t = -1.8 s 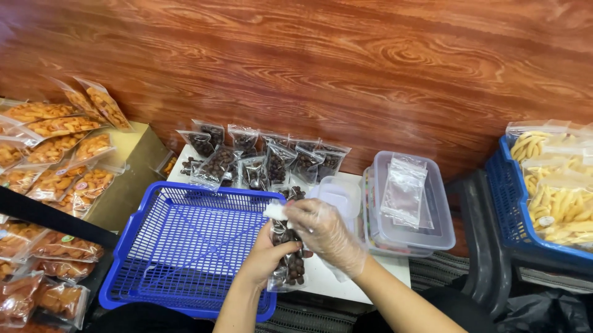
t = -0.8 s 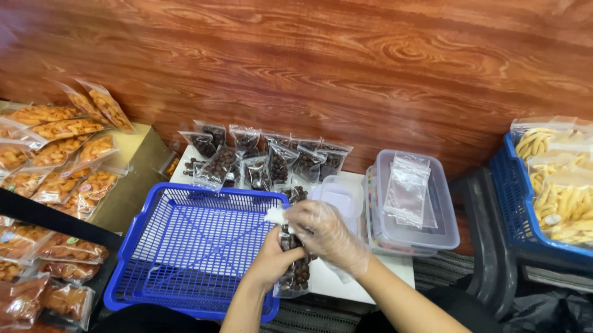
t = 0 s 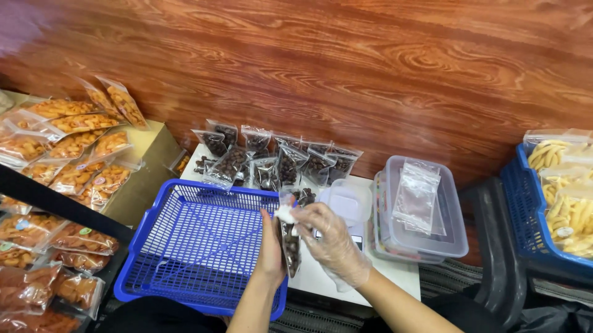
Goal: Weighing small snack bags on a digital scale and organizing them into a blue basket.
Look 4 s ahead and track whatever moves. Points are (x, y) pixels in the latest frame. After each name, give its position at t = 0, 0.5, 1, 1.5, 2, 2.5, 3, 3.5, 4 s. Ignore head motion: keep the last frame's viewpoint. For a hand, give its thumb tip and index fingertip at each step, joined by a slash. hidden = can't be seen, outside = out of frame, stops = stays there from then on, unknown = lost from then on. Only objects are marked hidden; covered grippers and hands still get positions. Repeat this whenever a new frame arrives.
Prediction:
clear zip bag of chocolate balls: (290, 240) (296, 241) (296, 249) (296, 244) (294, 238) (288, 233) (288, 220) (293, 226) (286, 220)
crumpled white tissue: (284, 214) (294, 209) (293, 213) (297, 206) (318, 183) (285, 221) (276, 232) (295, 209) (271, 244)
left hand: (266, 210)/(299, 199) (307, 232)/(299, 203) (307, 243)/(304, 217) (309, 244)/(307, 221) (302, 233)/(304, 206) (277, 211)/(288, 204) (266, 211)/(288, 198) (293, 239)/(295, 205) (257, 213)/(280, 200)
right hand: (298, 225)/(294, 209) (305, 217)/(301, 207) (309, 216)/(300, 213) (311, 218)/(303, 212) (328, 199)/(325, 190) (297, 234)/(291, 225) (291, 241)/(286, 234) (307, 220)/(301, 215) (288, 247)/(283, 245)

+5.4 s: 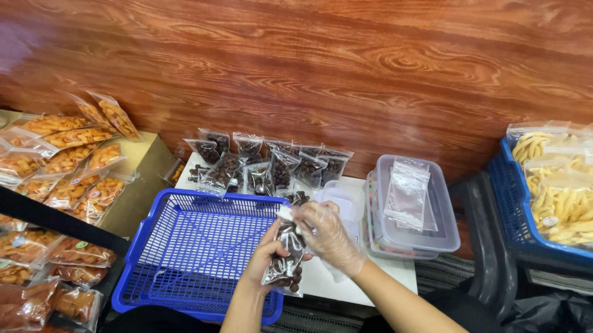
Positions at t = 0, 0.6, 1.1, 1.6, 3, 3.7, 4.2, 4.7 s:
clear zip bag of chocolate balls: (287, 253) (284, 249) (269, 230) (280, 241) (284, 239) (287, 234) (281, 228) (290, 233)
crumpled white tissue: (286, 214) (294, 206) (258, 259) (277, 214) (292, 204) (313, 183) (266, 235) (310, 189)
left hand: (288, 250)/(297, 213) (282, 249)/(291, 214) (253, 222)/(269, 206) (249, 212)/(287, 204) (277, 249)/(288, 211) (278, 242)/(289, 209) (252, 215)/(282, 209) (286, 244)/(292, 208)
right hand: (297, 217)/(295, 212) (303, 217)/(301, 212) (276, 256)/(271, 256) (289, 225)/(285, 222) (302, 211)/(300, 208) (316, 198)/(317, 194) (275, 244)/(271, 242) (317, 197)/(318, 198)

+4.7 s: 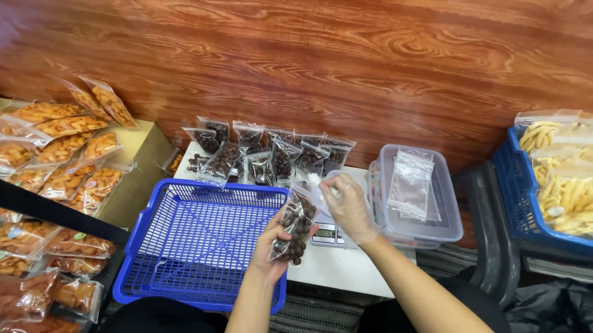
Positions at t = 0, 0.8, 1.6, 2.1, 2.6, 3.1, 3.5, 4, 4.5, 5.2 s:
clear zip bag of chocolate balls: (296, 225) (297, 227) (302, 227) (269, 217) (311, 230) (358, 177) (350, 192) (349, 193) (349, 193) (344, 183)
crumpled white tissue: (315, 180) (288, 205) (304, 188) (326, 249) (334, 256) stops
left hand: (292, 236)/(297, 199) (318, 229)/(303, 212) (312, 232)/(306, 200) (270, 204)/(255, 193) (322, 221)/(308, 202) (294, 212)/(299, 218) (297, 219)/(286, 197) outside/(367, 315) (354, 322)/(357, 332) (307, 234)/(301, 186)
right hand: (323, 188)/(323, 189) (303, 210)/(298, 203) (312, 198)/(311, 192) (334, 254)/(335, 256) (325, 212)/(319, 215) (375, 173)/(368, 168) (366, 194)/(364, 184) (369, 177)/(388, 191) (366, 189)/(362, 184) (360, 180)/(361, 184)

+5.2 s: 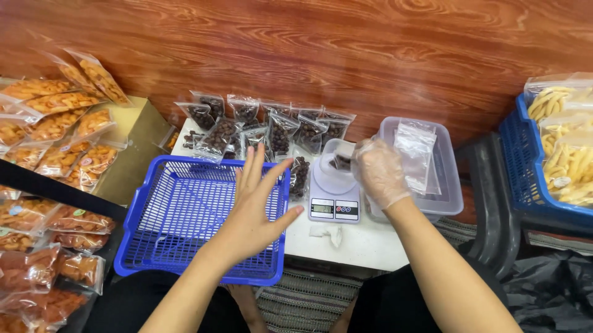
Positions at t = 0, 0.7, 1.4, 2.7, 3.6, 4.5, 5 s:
clear zip bag of chocolate balls: (342, 160) (297, 206) (289, 197) (288, 196) (289, 208) (295, 201) (308, 197)
left hand: (301, 211)/(294, 162) (305, 211)/(298, 199) (295, 198)/(287, 199) (294, 196)/(291, 193) (287, 193)/(292, 186) (287, 198)/(292, 213) (311, 208)/(312, 215)
right hand: (358, 157)/(359, 161) (314, 179)/(313, 195) (295, 188)/(286, 187) (299, 194)/(303, 182) (300, 188)/(301, 196) (293, 194)/(293, 190) (308, 181)/(309, 187)

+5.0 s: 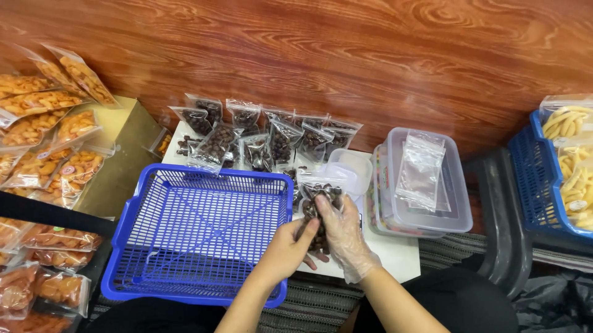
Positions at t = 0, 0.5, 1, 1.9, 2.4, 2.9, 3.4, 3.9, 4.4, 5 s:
clear zip bag of chocolate balls: (320, 214) (320, 211) (319, 212) (308, 238) (306, 229) (299, 232) (304, 236) (297, 230) (298, 226) (306, 223)
left hand: (322, 225)/(322, 231) (328, 236)/(332, 229) (321, 231)/(306, 240) (308, 219)/(312, 211) (295, 211)/(302, 212) (302, 214)/(303, 203) (299, 208)/(305, 195) (294, 204)/(300, 195) (291, 208)/(298, 205) (313, 224)/(310, 224)
right hand: (320, 196)/(319, 200) (308, 205)/(308, 199) (312, 203)/(308, 196) (314, 200)/(297, 198) (314, 208)/(305, 201) (306, 220)/(294, 207) (314, 205)/(299, 198) (306, 204)/(309, 207) (302, 211)/(299, 207) (310, 203)/(308, 214)

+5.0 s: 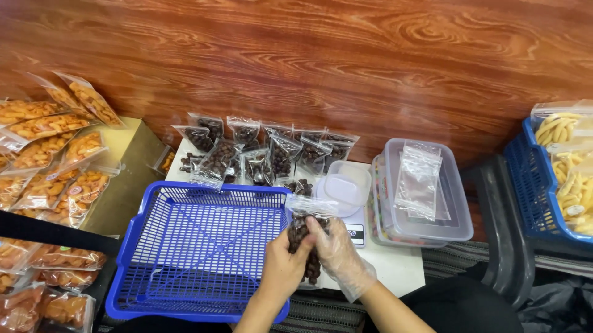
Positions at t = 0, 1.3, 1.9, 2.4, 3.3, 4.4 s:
clear zip bag of chocolate balls: (309, 238) (318, 231) (323, 229) (326, 236) (321, 226) (305, 248)
left hand: (315, 239)/(313, 239) (316, 235)/(324, 230) (331, 258)/(325, 241) (332, 254)/(329, 260) (324, 242)/(324, 241) (306, 228)/(307, 220)
right hand: (311, 218)/(310, 229) (309, 218)/(318, 207) (325, 202)/(333, 192) (318, 212)/(315, 200) (323, 209)/(320, 204) (317, 221)/(322, 238)

